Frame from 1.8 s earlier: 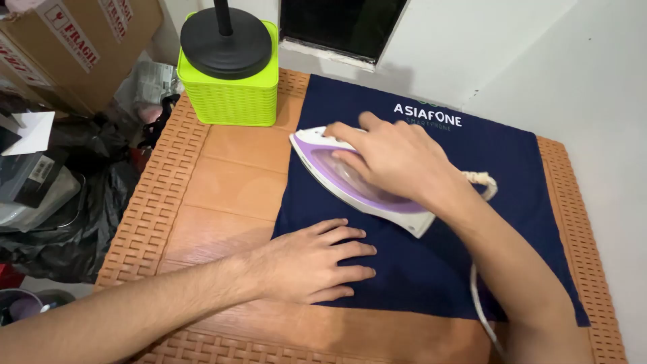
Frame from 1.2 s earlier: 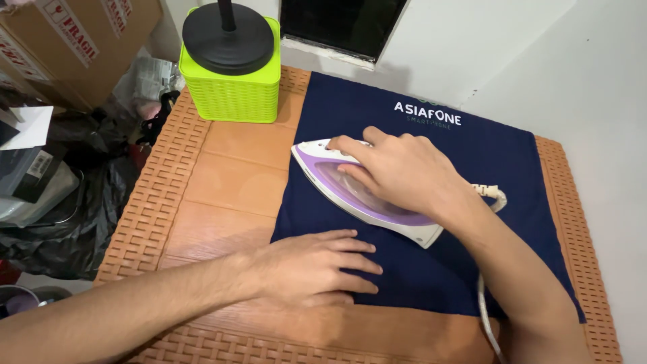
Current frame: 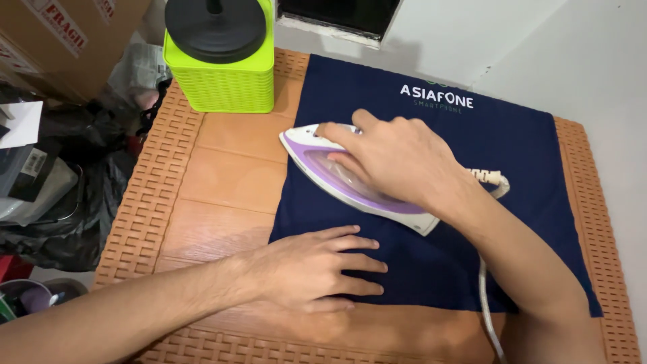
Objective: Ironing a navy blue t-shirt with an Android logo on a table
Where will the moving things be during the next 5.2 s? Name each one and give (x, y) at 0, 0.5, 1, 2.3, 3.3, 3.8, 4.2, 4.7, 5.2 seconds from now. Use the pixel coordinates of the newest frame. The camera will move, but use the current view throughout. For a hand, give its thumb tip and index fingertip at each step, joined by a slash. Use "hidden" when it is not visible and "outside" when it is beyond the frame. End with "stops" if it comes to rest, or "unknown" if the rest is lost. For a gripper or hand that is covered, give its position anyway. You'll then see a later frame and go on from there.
white and purple iron: (364, 178) (360, 175) (369, 189) (375, 199) (372, 211) (364, 211) (381, 231) (363, 223) (365, 227)
left hand: (350, 306)/(379, 293) (350, 313)/(381, 303) (357, 320)/(377, 302) (279, 296)/(280, 277) (318, 302)/(323, 279) (302, 278)/(320, 276) stops
right hand: (331, 156)/(324, 133) (326, 150)/(325, 127) (336, 163)/(336, 134) (340, 181)/(321, 155) (341, 195)/(323, 167) (335, 194)/(320, 161) (353, 218)/(337, 184) (336, 206)/(320, 174) (336, 211)/(323, 179)

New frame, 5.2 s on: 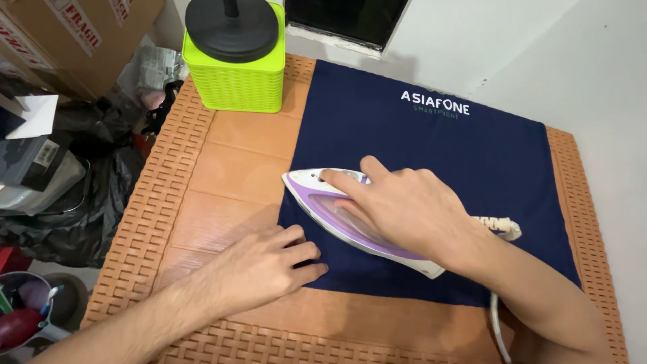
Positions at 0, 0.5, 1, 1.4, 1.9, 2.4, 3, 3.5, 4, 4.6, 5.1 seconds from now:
white and purple iron: (366, 220) (375, 229) (343, 208) (360, 223) (385, 242) (364, 235) (357, 232) (376, 245) (348, 229) (370, 248) (344, 231)
left hand: (302, 269)/(322, 266) (302, 269)/(321, 266) (302, 269)/(319, 265) (301, 269)/(318, 266) (301, 269)/(318, 265) (289, 264)/(277, 276) (286, 267)/(270, 278) (287, 268)/(268, 278) (294, 268)/(267, 277) (294, 270)/(268, 277) (282, 267)/(264, 279)
right hand: (339, 204)/(327, 175) (348, 214)/(335, 183) (312, 193)/(301, 165) (333, 210)/(318, 181) (359, 232)/(345, 199) (338, 222)/(324, 189) (331, 220)/(316, 190) (348, 236)/(333, 202) (312, 219)/(303, 192) (342, 239)/(329, 209) (307, 223)/(298, 194)

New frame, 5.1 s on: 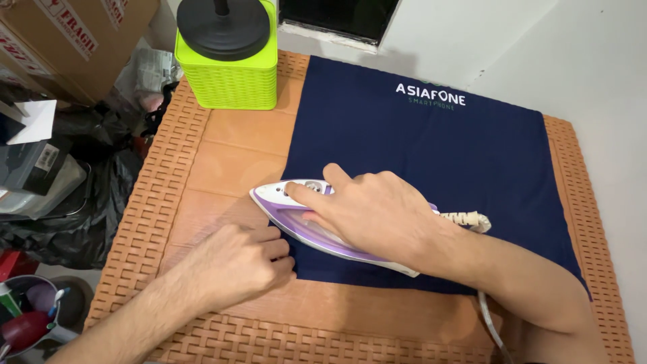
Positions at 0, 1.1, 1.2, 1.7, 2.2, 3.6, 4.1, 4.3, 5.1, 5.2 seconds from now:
white and purple iron: (341, 223) (331, 229) (332, 230) (367, 242) (324, 234) (297, 231) (298, 231) (308, 233) (344, 237) (337, 237)
left hand: (281, 262)/(263, 273) (264, 268)/(253, 279) (262, 271)/(250, 281) (265, 283)/(270, 268) (269, 285)/(261, 277) stops
right hand: (304, 217)/(295, 189) (292, 232)/(277, 204) (294, 233)/(277, 205) (341, 241)/(323, 218) (288, 239)/(273, 212) (272, 228)/(241, 210) (259, 236)/(243, 212) (269, 238)/(254, 211) (309, 241)/(291, 214) (303, 242)/(281, 215)

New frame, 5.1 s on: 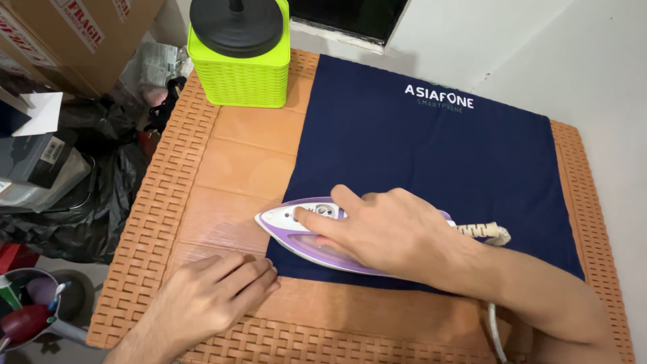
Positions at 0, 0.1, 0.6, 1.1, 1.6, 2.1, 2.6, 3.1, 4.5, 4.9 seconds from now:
white and purple iron: (352, 238) (345, 238) (332, 235) (359, 238) (386, 241) (394, 244) (376, 230) (419, 250) (430, 240) (437, 245)
left hand: (275, 282)/(268, 276) (273, 284)/(269, 278) (271, 285)/(272, 276) (274, 283)/(264, 279) (274, 281)/(265, 279) (276, 283)/(264, 281) (286, 281)/(267, 282) (302, 280)/(265, 282) (345, 290)/(363, 258) (348, 277)/(363, 239)
right hand: (317, 241)/(299, 214) (311, 242)/(289, 215) (296, 240)/(278, 211) (329, 232)/(312, 206) (362, 232)/(349, 204) (370, 233)/(357, 203) (341, 216)/(331, 185) (395, 234)/(377, 200) (407, 223)/(398, 184) (412, 226)/(406, 188)

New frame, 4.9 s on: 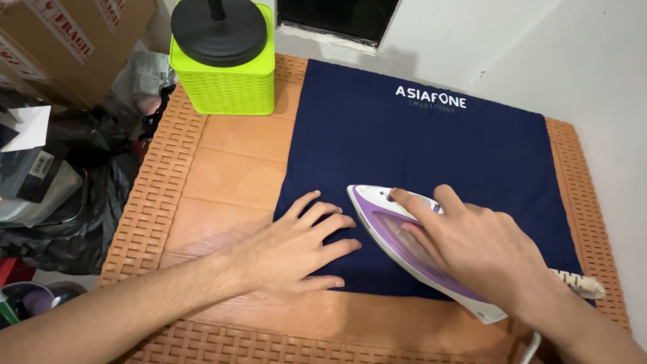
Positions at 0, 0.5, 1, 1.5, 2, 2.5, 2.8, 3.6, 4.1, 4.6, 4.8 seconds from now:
white and purple iron: (430, 250) (415, 236) (426, 260) (424, 261) (438, 274) (435, 266) (424, 228) (431, 228) (438, 242) (425, 223) (429, 243)
left hand: (341, 285)/(355, 246) (340, 284)/(353, 245) (350, 270)/(351, 197) (344, 295)/(350, 200) (326, 276)/(332, 189) (342, 257)/(331, 184) (341, 258)/(332, 189) (339, 153)/(324, 114) (343, 168)/(334, 126) (323, 182)/(322, 141) (311, 186)/(316, 144)
right hand: (404, 231)/(397, 192) (392, 216)/(386, 181) (409, 255)/(388, 227) (409, 268)/(380, 248) (428, 269)/(405, 233) (413, 249)/(404, 215) (403, 206)/(400, 175) (411, 204)/(408, 172) (418, 217)/(414, 181) (401, 202)/(396, 169) (409, 236)/(395, 204)

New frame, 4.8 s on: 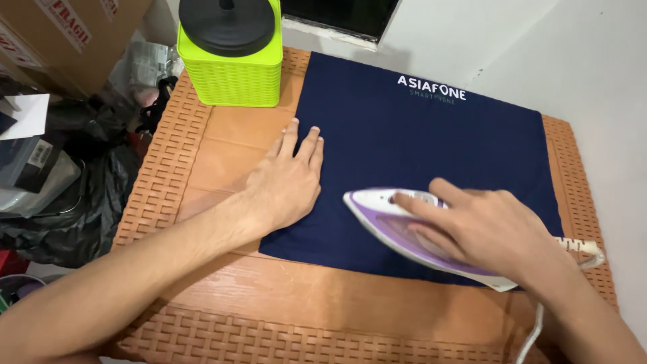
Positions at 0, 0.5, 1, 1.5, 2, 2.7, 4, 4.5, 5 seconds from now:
white and purple iron: (435, 236) (439, 233) (429, 202) (415, 158) (420, 164) (414, 145) (414, 138) (418, 145) (417, 139)
left hand: (316, 179)/(321, 138) (356, 187)/(352, 136) (360, 229)/(339, 145) (358, 230)/(337, 150) stops
right hand: (415, 228)/(401, 197) (419, 217)/(413, 180) (408, 176)/(410, 146) (399, 126)/(399, 99) (403, 135)/(403, 109) (397, 114)/(403, 91) (394, 105)/(398, 90) (402, 111)/(405, 94) (403, 106)/(406, 89)

